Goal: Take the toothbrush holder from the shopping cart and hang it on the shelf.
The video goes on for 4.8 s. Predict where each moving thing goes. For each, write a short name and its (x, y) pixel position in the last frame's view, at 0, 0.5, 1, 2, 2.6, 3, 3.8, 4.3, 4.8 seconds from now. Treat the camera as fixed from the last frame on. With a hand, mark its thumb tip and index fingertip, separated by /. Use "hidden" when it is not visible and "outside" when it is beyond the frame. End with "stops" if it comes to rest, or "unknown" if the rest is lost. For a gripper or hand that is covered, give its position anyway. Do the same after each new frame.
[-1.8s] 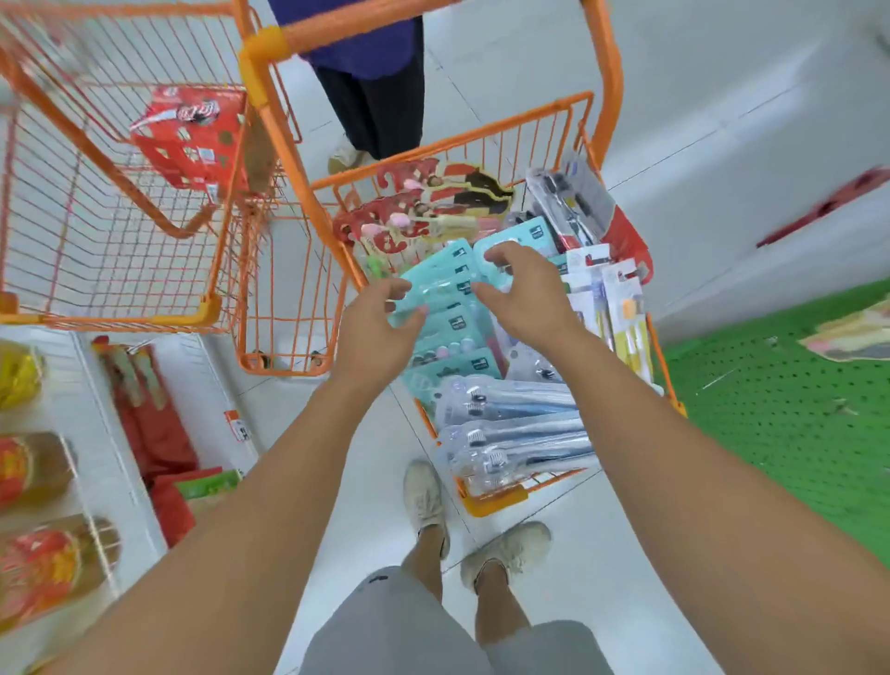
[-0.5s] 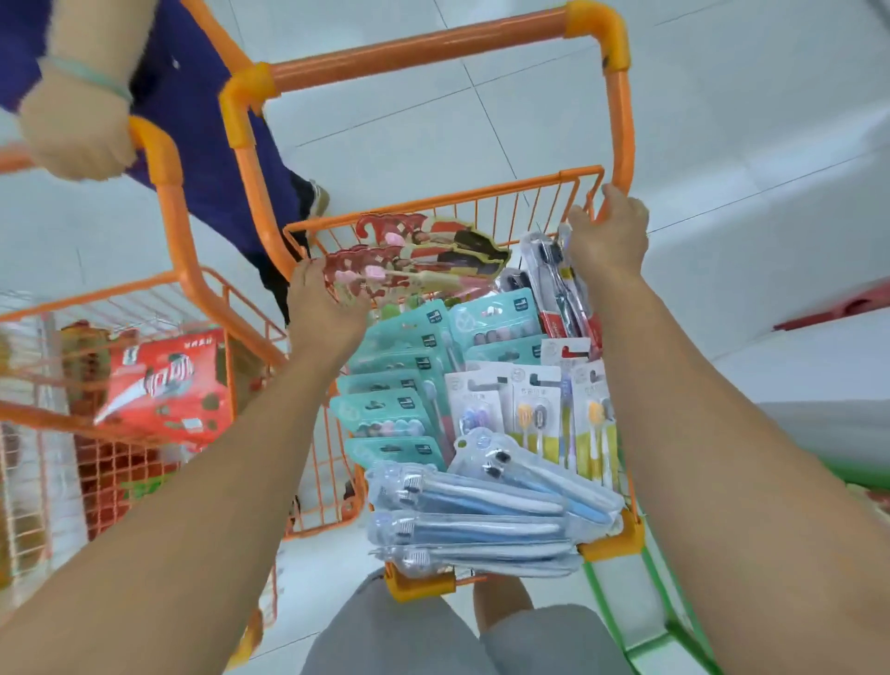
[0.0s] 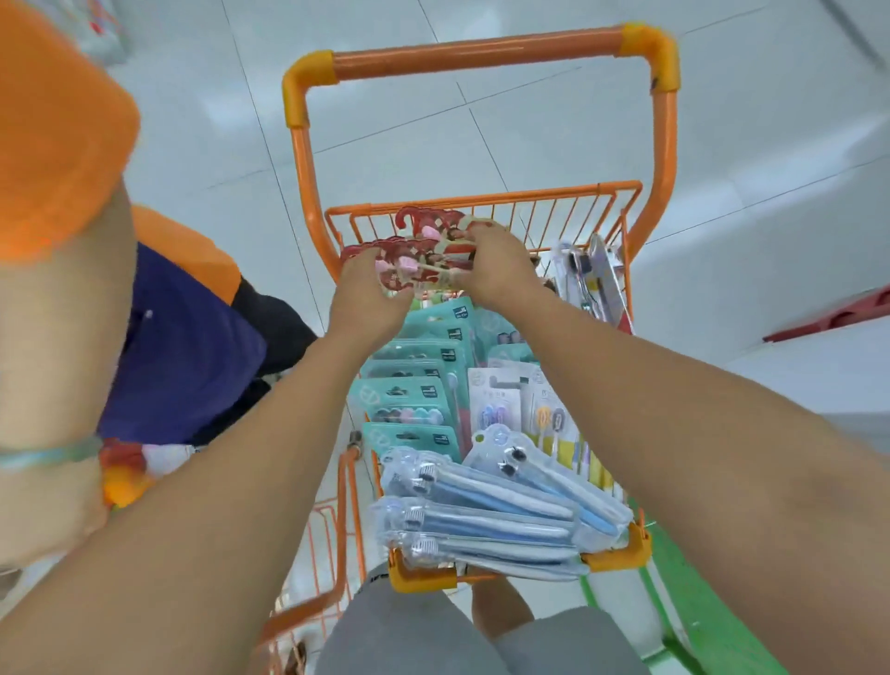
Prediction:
red cartoon toothbrush pack: (424, 244) (431, 241) (404, 249) (550, 287) (649, 577) (645, 557) (697, 576) (700, 618) (756, 560)
red cartoon toothbrush pack: hidden hidden (474, 262) (649, 375) outside (737, 663) (854, 595) outside hidden
left hand: (410, 285)/(381, 252) (433, 252)/(415, 231) (388, 252)/(390, 241) (537, 292)/(546, 291) (692, 636)/(706, 622) (680, 591)/(705, 594) (747, 615)/(776, 611) (735, 647)/(752, 662) (770, 582)/(764, 560)
right hand: (446, 276)/(464, 241) (452, 255)/(441, 254) (491, 272)/(508, 232) (669, 428)/(674, 415) outside outside (853, 637)/(856, 635) outside (822, 633)/(812, 626)

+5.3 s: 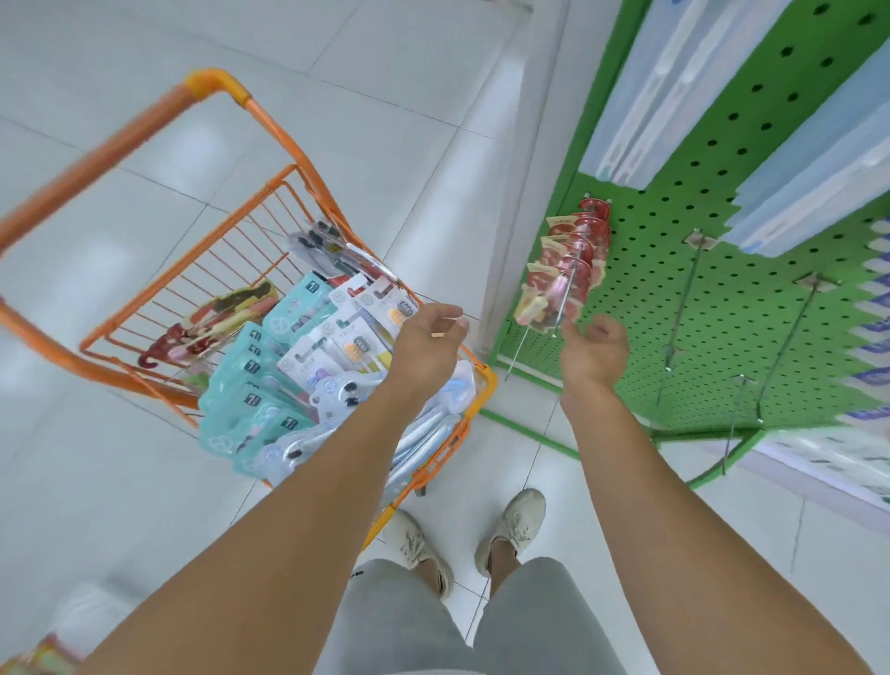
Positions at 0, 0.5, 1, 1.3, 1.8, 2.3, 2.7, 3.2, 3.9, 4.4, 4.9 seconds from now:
red cartoon toothbrush pack: (211, 324) (211, 324) (195, 337) (166, 314) (72, 330) (254, 275) (427, 357) (447, 385) (481, 383) (537, 387) (536, 371)
red cartoon toothbrush pack: hidden hidden hidden hidden (205, 356) (350, 266) (552, 404) (542, 371) (552, 310) (560, 312) hidden
left hand: (460, 320)/(463, 313) (127, 365)/(123, 354) (144, 368)/(136, 353) (139, 324)/(123, 313) (41, 327)/(32, 325) (224, 259)/(216, 263) (434, 352)/(429, 349) (452, 378)/(452, 381) (487, 384)/(485, 378) (528, 389)/(524, 374) (514, 359)/(513, 337)
right hand: (565, 323)/(582, 321) (188, 336)/(189, 318) (236, 324)/(221, 337) (165, 294)/(161, 299) (235, 322)/(220, 335) (352, 264)/(346, 262) (571, 403)/(560, 403) (566, 380)/(552, 377) (571, 318)/(564, 323) (567, 400)/(560, 402) (564, 374)/(555, 376)

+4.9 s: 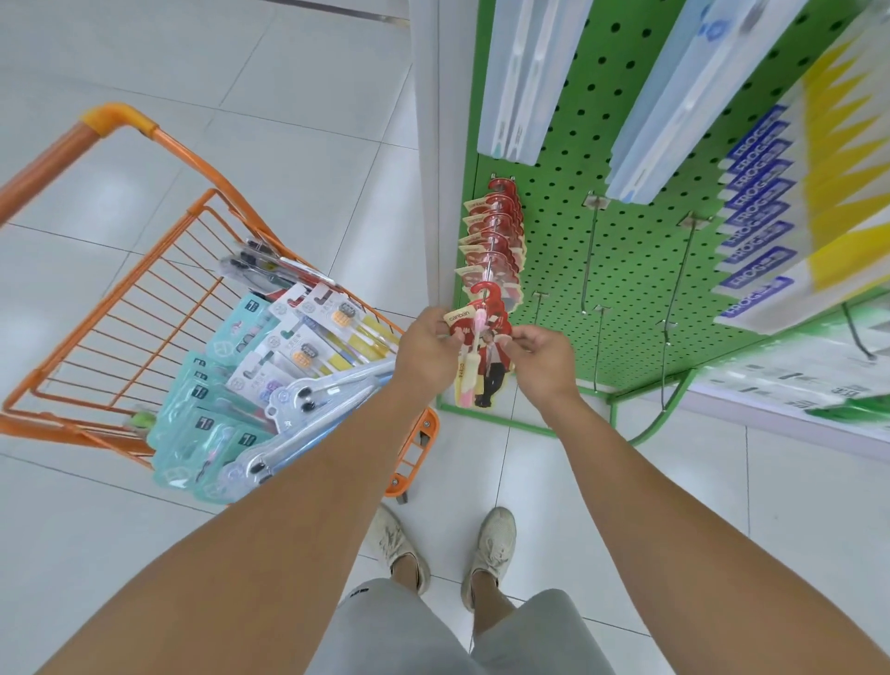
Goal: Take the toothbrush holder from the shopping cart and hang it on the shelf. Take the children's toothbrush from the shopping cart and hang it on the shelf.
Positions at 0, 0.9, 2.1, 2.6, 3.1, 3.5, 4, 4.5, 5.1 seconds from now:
red cartoon toothbrush pack: (480, 345) (481, 302) stops
pale blue twin toothbrush pack: hidden (283, 461) (196, 464) (267, 406) (535, 433) (552, 450) (473, 406) (497, 403) (541, 387)
pale blue twin toothbrush pack: hidden (315, 482) (331, 442) (361, 352) (604, 427) (615, 430) (557, 407) (562, 368) (600, 245)
left hand: (456, 335)/(452, 316) (257, 508)/(224, 500) (186, 458)/(183, 444) (262, 399)/(266, 385) (570, 407)/(561, 403) (573, 429)/(575, 415) (479, 401)/(478, 379) (502, 394)/(502, 381) (540, 388)/(541, 369)
right hand: (503, 341)/(496, 345) (350, 465)/(334, 427) (398, 420)/(375, 424) (421, 416)/(414, 405) (608, 513)/(604, 465) (621, 461)/(612, 447) (564, 439)/(567, 420) (570, 381)/(568, 389) (567, 384)/(567, 368)

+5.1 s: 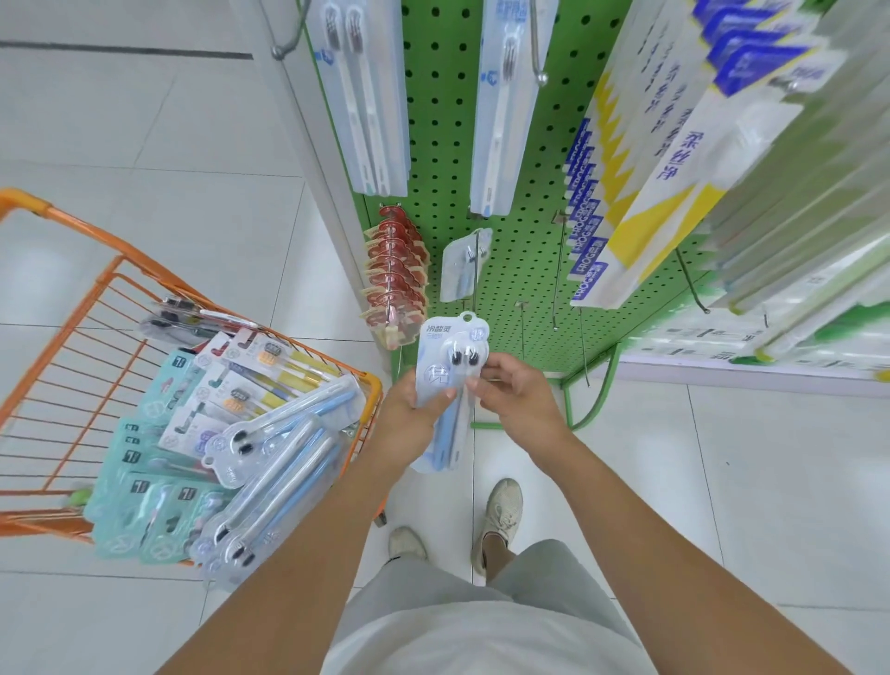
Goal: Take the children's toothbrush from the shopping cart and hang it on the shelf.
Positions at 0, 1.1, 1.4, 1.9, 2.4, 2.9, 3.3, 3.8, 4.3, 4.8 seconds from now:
pale blue twin toothbrush pack: (448, 388) (466, 360) (469, 296) (464, 273) stops
pale blue twin toothbrush pack: (260, 487) (260, 487) (260, 487) (260, 487) (270, 502) (218, 533) (167, 560) (267, 471) (400, 412) (415, 419)
pale blue twin toothbrush pack: hidden hidden hidden hidden (282, 523) (279, 517) (277, 513) (356, 400) (475, 383) (472, 376)
left hand: (450, 390)/(449, 372) (458, 347)/(451, 339) (451, 331)/(444, 320) (334, 429)/(332, 428) (253, 551)/(215, 556) (166, 539)/(137, 541) (101, 540)/(87, 530) (200, 427)/(216, 430) (380, 347)/(389, 352) (398, 355)/(405, 362)
right hand: (468, 381)/(465, 367) (490, 349)/(488, 348) (486, 293)/(485, 295) (417, 434)/(418, 426) (273, 460)/(268, 419) (262, 488)/(266, 464) (294, 493)/(285, 472) (367, 416)/(360, 397) (479, 366)/(500, 392) (472, 362)/(485, 378)

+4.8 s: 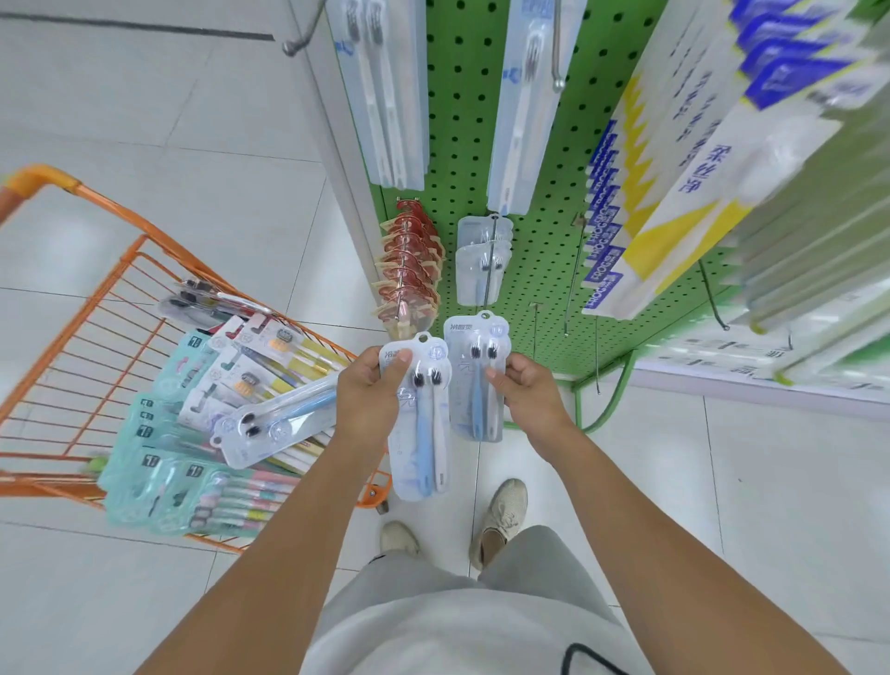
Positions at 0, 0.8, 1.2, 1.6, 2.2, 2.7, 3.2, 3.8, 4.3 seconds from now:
pale blue twin toothbrush pack: (419, 416) (452, 390) (465, 382) (469, 362) (483, 284) stops
pale blue twin toothbrush pack: (478, 377) (485, 272) (485, 272) (485, 272) hidden hidden hidden hidden hidden
pale blue twin toothbrush pack: (282, 422) (282, 422) (282, 422) (282, 422) (282, 422) (288, 414) (268, 424) (226, 433) (118, 522)
yellow and white toothbrush pack with purple heads: (211, 416) (211, 416) (211, 416) (211, 416) (211, 416) (211, 416) (211, 416) (211, 416) (238, 444)
left hand: (405, 352)/(412, 359) (448, 331)/(454, 323) (451, 331)/(453, 327) (450, 314)/(452, 315) (433, 337)/(436, 329) (251, 450)/(244, 451) (160, 507)/(116, 509) (197, 459)/(192, 446) (122, 506)/(113, 500)
right hand: (479, 363)/(492, 379) (468, 365)/(470, 348) (479, 365)/(486, 353) (475, 355)/(478, 340) (483, 306)/(491, 297) (316, 446)/(308, 407) (284, 426)/(287, 417) (231, 437)/(221, 433) (249, 445)/(255, 436)

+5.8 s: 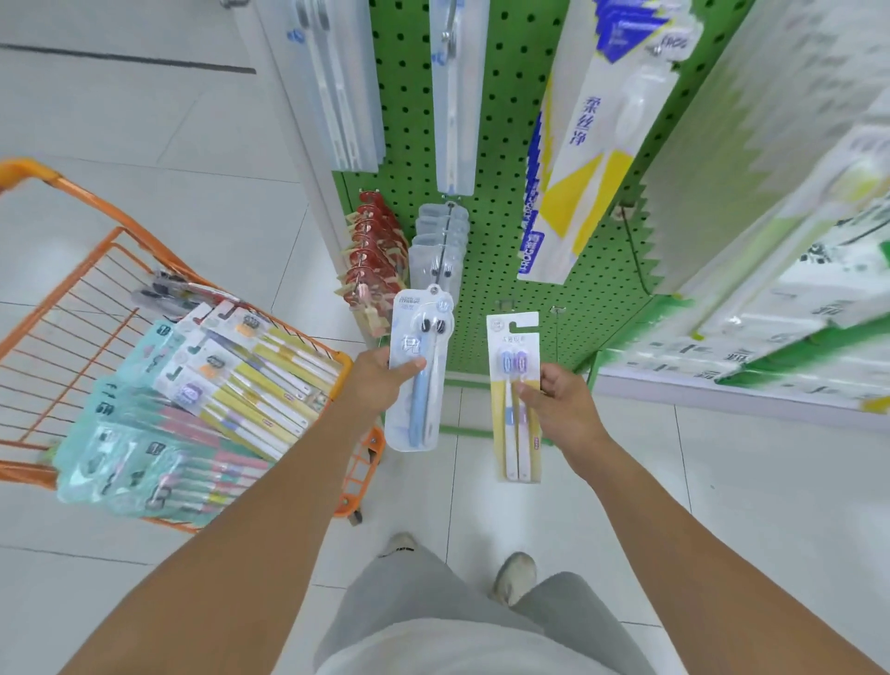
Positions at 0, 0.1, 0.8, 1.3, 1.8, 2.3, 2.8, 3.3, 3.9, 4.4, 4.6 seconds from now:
pale blue twin toothbrush pack: (419, 369) (417, 368) (430, 298) stops
yellow and white toothbrush pack with purple heads: (516, 398) (517, 399) (503, 375) (506, 322) (524, 271) (511, 269) stops
yellow and white toothbrush pack with orange and grey heads: (243, 379) (243, 379) (243, 379) (243, 379) (243, 379) (243, 379) (243, 379) (223, 382) (173, 406) (297, 418) (431, 433)
yellow and white toothbrush pack with orange and grey heads: (271, 342) (271, 342) (271, 342) (271, 342) (271, 342) (271, 342) (271, 342) (271, 342) (268, 358) (384, 386) (526, 419)
left hand: (423, 359)/(420, 363) (421, 358)/(419, 360) (407, 330)/(411, 329) (443, 329)/(441, 324) (442, 323)/(437, 316) (348, 399)/(348, 393) (150, 478)/(146, 469) (173, 403)/(168, 402) (178, 407)/(182, 410) (315, 440)/(315, 435) (445, 446)/(449, 447)
right hand: (517, 386)/(513, 382) (520, 386)/(515, 380) (505, 368)/(507, 370) (508, 319)/(506, 318) (524, 276)/(545, 277) (371, 399)/(371, 394) (225, 419)/(247, 374) (243, 397)/(271, 399) (265, 360)/(281, 342) (386, 412)/(384, 407) (528, 427)/(522, 430)

